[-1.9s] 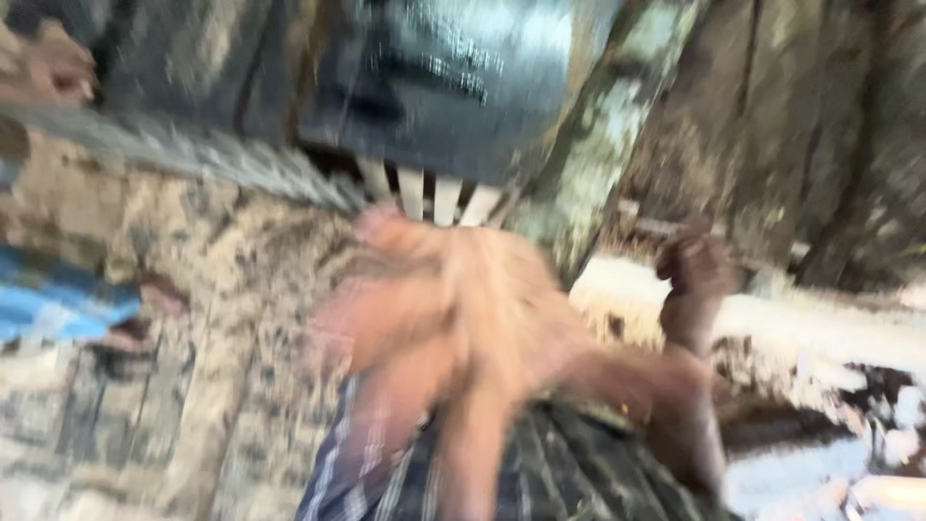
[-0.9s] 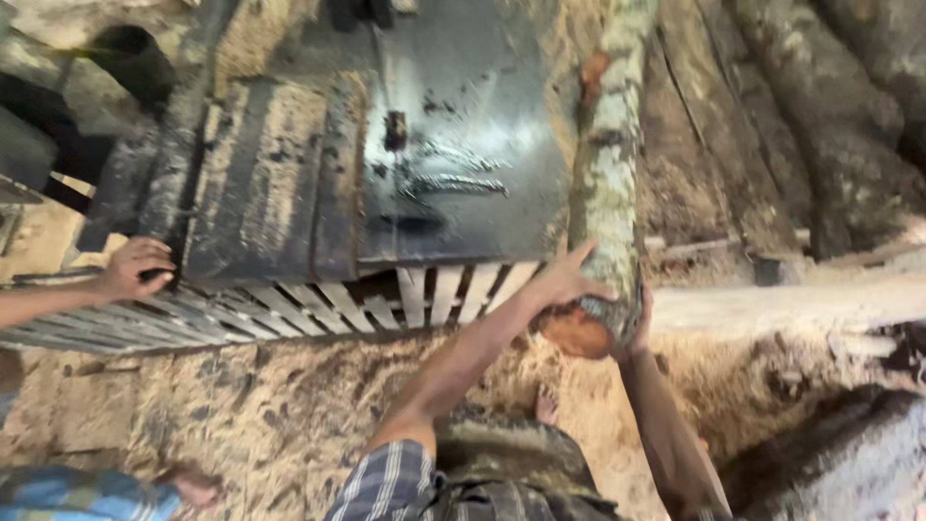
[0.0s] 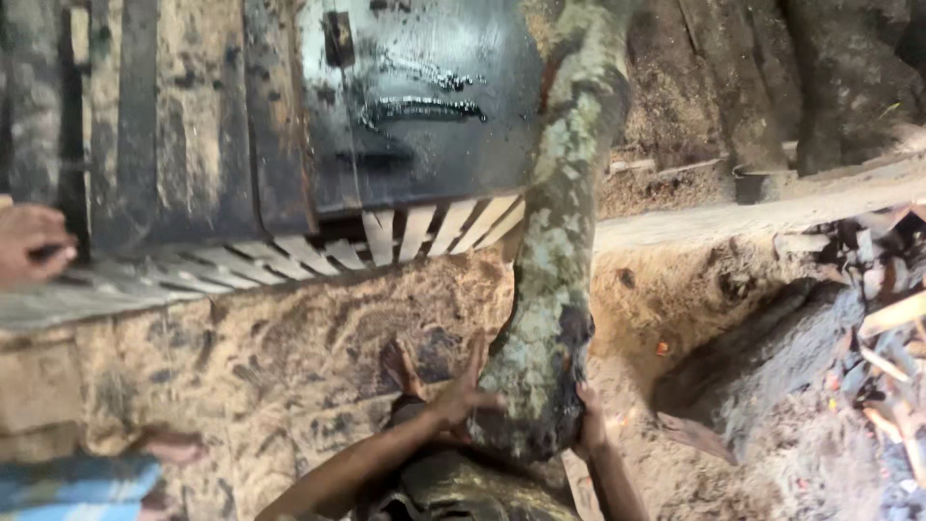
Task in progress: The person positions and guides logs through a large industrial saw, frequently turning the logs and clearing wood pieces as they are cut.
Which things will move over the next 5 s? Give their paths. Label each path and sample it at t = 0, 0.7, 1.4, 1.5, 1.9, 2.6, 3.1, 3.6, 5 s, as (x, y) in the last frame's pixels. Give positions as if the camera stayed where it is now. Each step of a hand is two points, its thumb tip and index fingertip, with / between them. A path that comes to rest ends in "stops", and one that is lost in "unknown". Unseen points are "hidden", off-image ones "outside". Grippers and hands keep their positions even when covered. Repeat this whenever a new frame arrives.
thick lichen-covered log with orange end: (567, 181) (533, 199) (138, 181) (120, 154) (158, 113) (157, 117) (170, 98) (187, 42) (75, 22)
left hand: (509, 420)/(503, 339) (485, 375)/(506, 367) outside outside outside outside outside outside outside
right hand: (582, 381)/(562, 372) (595, 335)/(564, 323) (189, 329)/(150, 345) (155, 318)/(108, 347) (169, 303)/(135, 360) (153, 294)/(112, 324) (130, 276)/(62, 315) (87, 183)/(35, 199) (216, 158)/(232, 137)

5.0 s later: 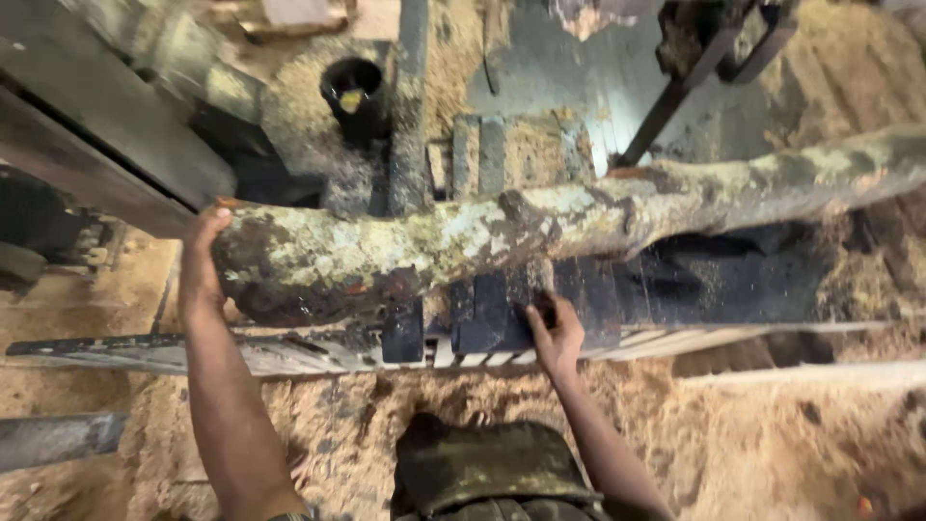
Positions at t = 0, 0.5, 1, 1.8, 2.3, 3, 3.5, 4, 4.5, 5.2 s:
thick lichen-covered log with orange end: (535, 220) (553, 200) (554, 185) (558, 208) (548, 215) (557, 199) (561, 175) (552, 165) (546, 111) (463, 100)
left hand: (221, 214)/(235, 207) (213, 185)/(230, 187) (195, 180)/(214, 176) (197, 210)/(205, 199) (198, 222)/(211, 214) (237, 192)/(245, 172) (263, 190)/(256, 141) (271, 166)/(264, 122) (282, 97)/(276, 58) (479, 140)/(387, 75)
right hand: (533, 308)/(548, 291) (536, 284)/(549, 271) (534, 277)/(547, 262) (539, 295)/(554, 280) (542, 293)/(548, 281) (481, 236)/(463, 239) (479, 209)/(475, 215) (476, 197)/(468, 199) (477, 129)/(461, 140) (512, 84)/(492, 98)

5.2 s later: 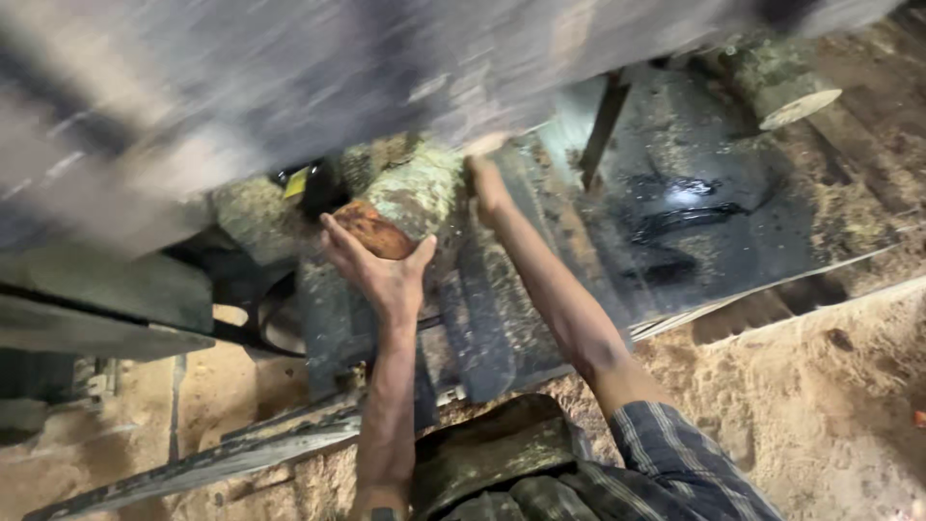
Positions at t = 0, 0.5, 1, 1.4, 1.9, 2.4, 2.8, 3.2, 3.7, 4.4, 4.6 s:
thick lichen-covered log with orange end: (412, 195) (431, 182) (435, 194) (773, 95) stops
thinner log section with pale cut end: (781, 80) (781, 80) (781, 80) (781, 80) (781, 80) (785, 139) (791, 140) (782, 237) (705, 285) (665, 321) (668, 350)
left hand: (434, 241)/(322, 217) (450, 208)/(357, 209) (440, 217)/(375, 199) (448, 367)/(424, 353) (499, 406)/(472, 398) (759, 293)/(713, 254) (797, 196)/(746, 208) (820, 362)/(763, 358) (728, 414)/(714, 381) (700, 459)/(705, 443) (719, 512)/(711, 509)
right hand: (464, 149)/(451, 163) (563, 325)/(558, 309) (646, 370)/(645, 354) (574, 367)/(574, 347) (907, 140)/outside (802, 223)/(838, 212) (791, 212)/(781, 205) (817, 376)/(825, 341) (787, 403)/(782, 362) (768, 488)/(747, 417) outside/(773, 456)

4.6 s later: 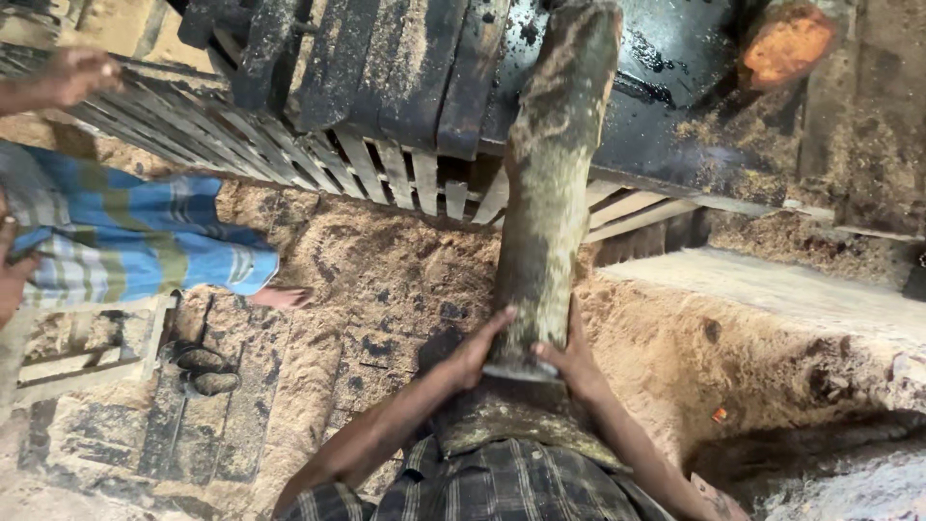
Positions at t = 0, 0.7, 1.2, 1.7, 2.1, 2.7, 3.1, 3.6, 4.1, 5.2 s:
thinner log section with pale cut end: (553, 188) (550, 144) (554, 134) (556, 90) (566, 52) outside outside outside outside (642, 7)
left hand: (509, 313)/(506, 319) (512, 277)/(510, 275) (511, 271)/(519, 275) (515, 212)/(520, 217) (525, 159)/(534, 184) (536, 49)/(547, 85) (543, 19)/(541, 54) outside/(532, 7) (440, 2)/outside (472, 68)/(451, 47)
right hand: (532, 346)/(574, 292) (516, 313)/(570, 253) (514, 310)/(572, 250) (522, 248)/(572, 200) (536, 192)/(582, 142) (548, 73)/(586, 30) (570, 26)/outside outside outside (603, 49)/outside

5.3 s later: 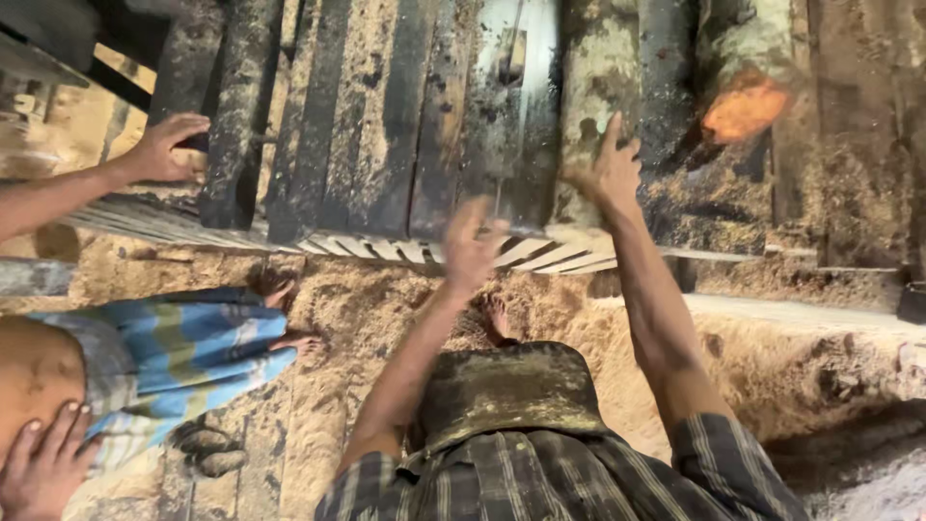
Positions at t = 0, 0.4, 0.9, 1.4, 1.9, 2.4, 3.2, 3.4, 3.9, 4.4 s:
thinner log section with pale cut end: (598, 109) (546, 227) (529, 249) (525, 235) (529, 225) (537, 172) (539, 108) (542, 99) (538, 64) outside
left hand: (504, 221)/(489, 199) (497, 353)/(491, 328) (488, 385)/(485, 365) (486, 369)/(480, 346) (495, 350)/(471, 313) (499, 294)/(479, 265) (479, 179)/(476, 161) (478, 159)/(474, 139) (455, 93)/(442, 71) (383, 161)/(360, 145)
right hand: (561, 173)/(630, 110) (513, 371)/(574, 303) (503, 413)/(557, 351) (503, 395)/(554, 335) (515, 371)/(554, 316) (522, 304)/(558, 259) (537, 189)/(564, 158) (544, 166)/(567, 138) (557, 57)/(573, 34) outside

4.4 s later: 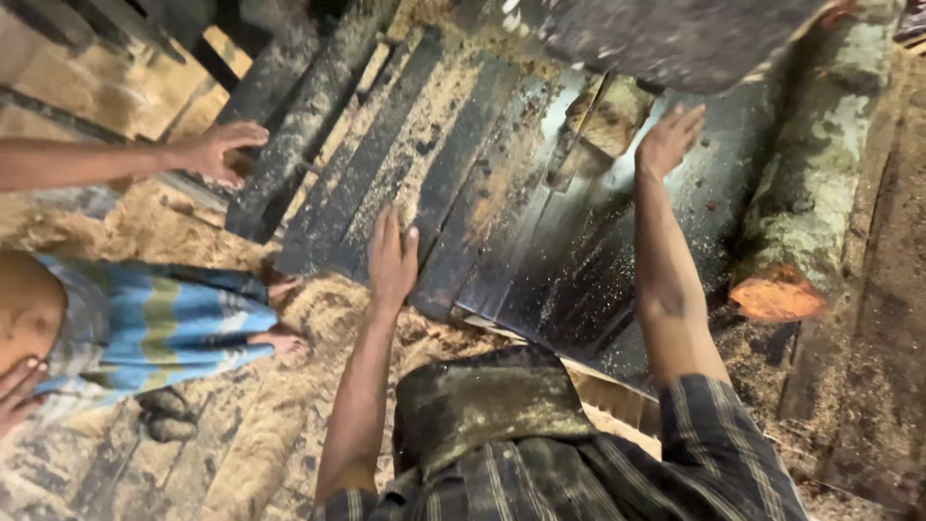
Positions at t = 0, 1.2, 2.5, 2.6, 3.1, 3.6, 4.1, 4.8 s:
thinner log section with pale cut end: (615, 113) (540, 380) (539, 249) (542, 230) (549, 174) (531, 174) (546, 145) (644, 73)
left hand: (409, 228)/(392, 206) outside/(467, 487) (476, 422)/(467, 341) (486, 401)/(474, 322) (497, 279)/(493, 238) (466, 252)/(470, 228) (493, 159)/(500, 148) (491, 241)/(488, 205)
right hand: (680, 105)/(705, 107) (465, 511)/(550, 459) (480, 341)/(553, 303) (486, 333)/(557, 290) (507, 336)/(557, 251) (494, 327)/(510, 296) (519, 262)/(553, 237) (827, 230)/(922, 225)

